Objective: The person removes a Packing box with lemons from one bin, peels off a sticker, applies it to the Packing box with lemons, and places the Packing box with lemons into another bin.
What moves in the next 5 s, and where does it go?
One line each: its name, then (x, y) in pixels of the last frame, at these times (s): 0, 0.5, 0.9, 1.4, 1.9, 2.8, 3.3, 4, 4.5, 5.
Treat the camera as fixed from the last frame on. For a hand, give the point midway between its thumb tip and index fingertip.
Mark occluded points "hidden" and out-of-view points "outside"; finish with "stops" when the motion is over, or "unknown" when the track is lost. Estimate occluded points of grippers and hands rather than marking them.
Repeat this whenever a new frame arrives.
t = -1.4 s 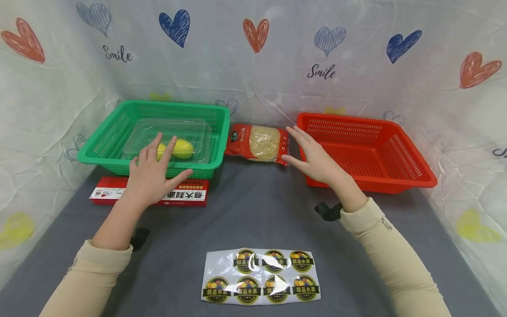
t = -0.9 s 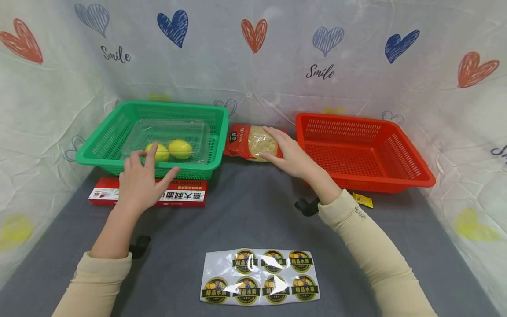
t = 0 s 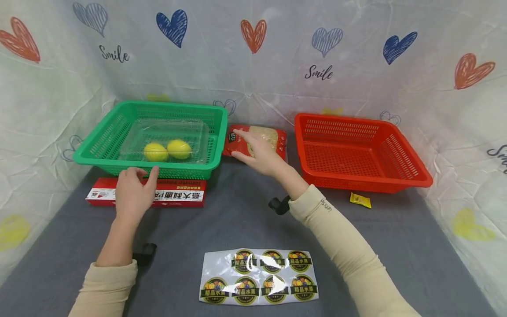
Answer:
left hand: (147, 171) (140, 164) stops
right hand: (231, 143) (219, 143) (208, 142) (190, 142) (181, 139) (186, 136) (188, 136) (186, 138) stops

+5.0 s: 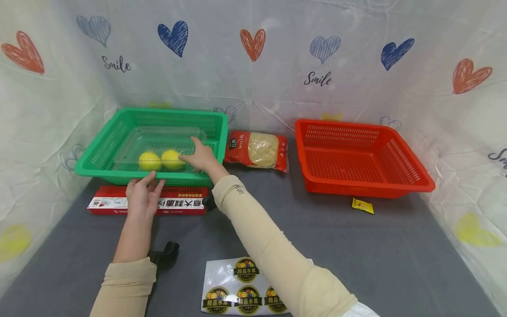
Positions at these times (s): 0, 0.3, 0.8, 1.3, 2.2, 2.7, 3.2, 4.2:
clear plastic box with two lemons: (160, 149) (160, 149) (159, 149) (160, 148) (165, 144) (167, 137) (173, 133) (206, 146)
right hand: (183, 145) (182, 144) (181, 144) (181, 143) (187, 138) (196, 130) (206, 125) (249, 140)

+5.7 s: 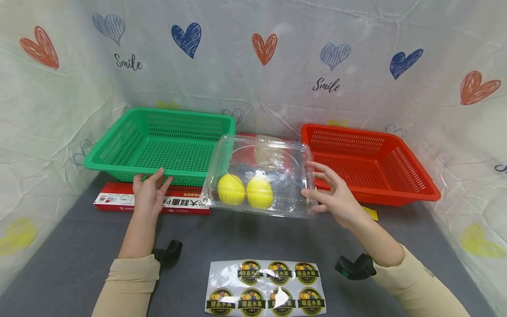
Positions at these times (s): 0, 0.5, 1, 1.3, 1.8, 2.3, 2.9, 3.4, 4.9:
clear plastic box with two lemons: (261, 175) (266, 189) (266, 203) (266, 208) (267, 210) (262, 208) (261, 205) stops
left hand: (154, 167) (154, 167) (154, 167) (154, 167) (154, 167) (153, 167) (154, 168) (154, 166) (198, 219)
right hand: (304, 177) (309, 189) (308, 203) (308, 208) (308, 211) (300, 208) (298, 205) (298, 204) (308, 226)

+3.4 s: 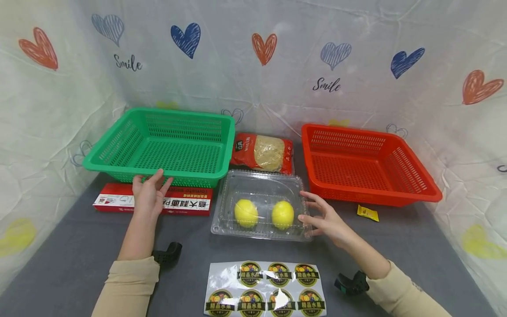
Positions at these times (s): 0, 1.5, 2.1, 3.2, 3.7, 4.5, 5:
left hand: (153, 167) (198, 220) (212, 246) (229, 271) (231, 273) (232, 268) (233, 267)
right hand: (298, 205) (308, 228) (284, 249) (252, 266) (249, 264) stops

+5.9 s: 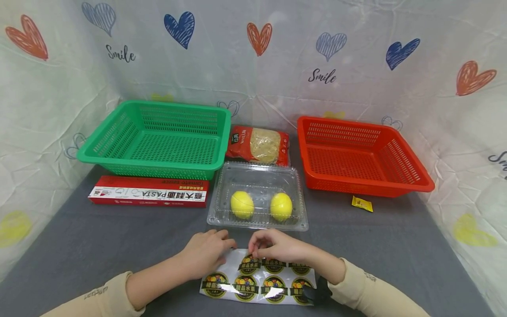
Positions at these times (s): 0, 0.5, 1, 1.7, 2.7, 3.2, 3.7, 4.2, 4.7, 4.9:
round black and gold fruit sticker: (250, 263) (253, 261) (258, 257) (260, 236) (256, 207) (260, 193) (259, 182) (258, 185) (258, 190) (258, 190)
left hand: (228, 256) (229, 254) (234, 254) (250, 230) (243, 206) (248, 195) (247, 183) (249, 187) stops
right hand: (249, 255) (255, 252) (259, 249) (263, 229) (266, 212) (270, 197) (270, 185) (266, 187) (265, 191) (265, 191)

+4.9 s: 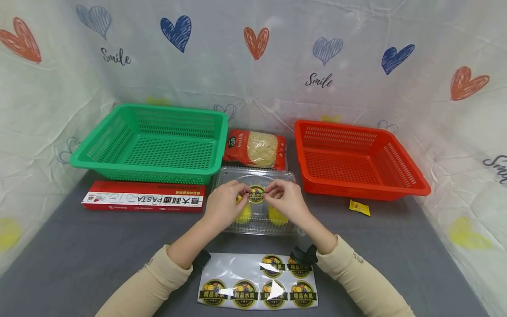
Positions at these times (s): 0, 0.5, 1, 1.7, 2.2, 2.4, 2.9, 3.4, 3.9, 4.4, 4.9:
left hand: (247, 195) (247, 195) (248, 195) (251, 198) (250, 193) (246, 191) (237, 191) (225, 192) (218, 193) (217, 189) (219, 188)
right hand: (263, 196) (262, 196) (260, 196) (259, 196) (259, 194) (260, 193) (268, 189) (290, 188) (315, 186) (334, 186) (344, 188)

